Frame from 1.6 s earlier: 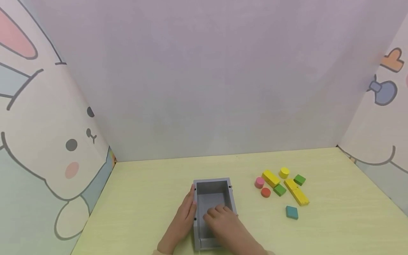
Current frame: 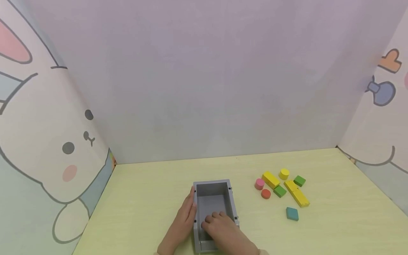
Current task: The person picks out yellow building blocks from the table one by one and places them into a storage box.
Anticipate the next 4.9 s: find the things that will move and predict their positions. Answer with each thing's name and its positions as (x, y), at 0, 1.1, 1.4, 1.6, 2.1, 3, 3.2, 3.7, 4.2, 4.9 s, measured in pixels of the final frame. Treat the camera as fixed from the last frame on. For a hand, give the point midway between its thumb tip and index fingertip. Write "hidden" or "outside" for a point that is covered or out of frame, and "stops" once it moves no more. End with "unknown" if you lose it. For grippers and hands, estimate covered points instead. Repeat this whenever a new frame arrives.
right hand: (210, 230) (211, 228) (213, 222) (214, 217) (224, 204) (250, 192) (256, 192) (270, 194) (283, 192) (294, 194)

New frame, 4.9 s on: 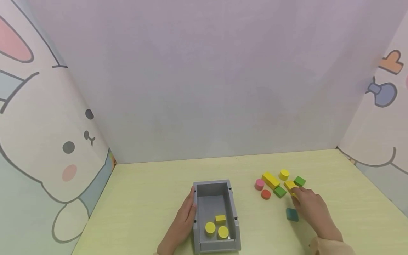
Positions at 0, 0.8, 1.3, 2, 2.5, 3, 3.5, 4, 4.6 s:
long flat yellow block: (291, 187) (294, 190) (294, 190) (294, 191) (295, 190) (291, 188) (281, 186) (270, 184) (255, 184)
right hand: (293, 195) (298, 195) (298, 195) (299, 195) (299, 195) (295, 193) (287, 192) (277, 191) (264, 190)

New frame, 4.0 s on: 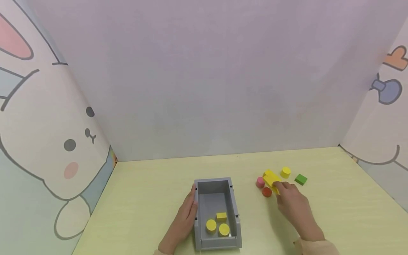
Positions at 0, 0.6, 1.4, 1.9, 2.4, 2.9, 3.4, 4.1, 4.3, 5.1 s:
long flat yellow block: (272, 184) (258, 183) (235, 184) (222, 190) (213, 195) (208, 202) (207, 205) stops
right hand: (279, 189) (266, 188) (248, 189) (235, 196) (226, 203) (220, 207) stops

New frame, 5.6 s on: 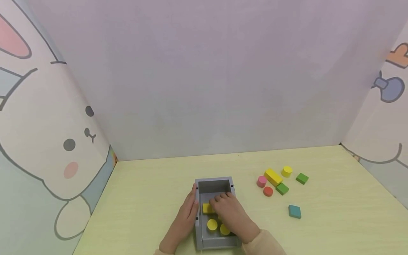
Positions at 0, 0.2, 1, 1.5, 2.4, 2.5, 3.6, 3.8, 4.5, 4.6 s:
right hand: (220, 207) (220, 206) (222, 198) (227, 192) (243, 184) (245, 183) (260, 180) (262, 178) (270, 176) (271, 176)

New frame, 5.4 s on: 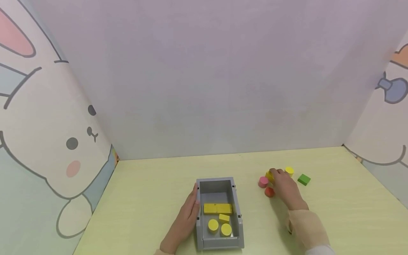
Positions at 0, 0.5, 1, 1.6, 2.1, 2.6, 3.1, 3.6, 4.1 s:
thick yellow rectangular block: (271, 176) (271, 177) (270, 177) (270, 175) (268, 174) (262, 175) (254, 177) (244, 178) (232, 181)
right hand: (274, 176) (275, 177) (274, 177) (275, 175) (274, 175) (269, 177) (261, 176) (254, 179) (243, 182)

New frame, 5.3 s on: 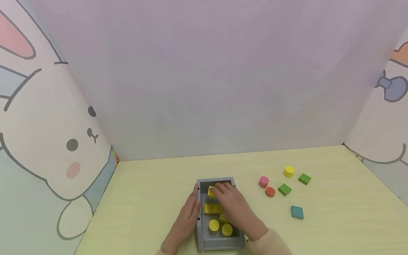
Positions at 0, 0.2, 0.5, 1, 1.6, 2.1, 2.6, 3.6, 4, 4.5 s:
thick yellow rectangular block: (212, 192) (212, 193) (213, 195) (213, 197) (214, 198) (214, 200) (219, 199) stops
right hand: (221, 195) (220, 197) (220, 196) (221, 196) (220, 196) (221, 197) (220, 197) (226, 187) (232, 182) (245, 177)

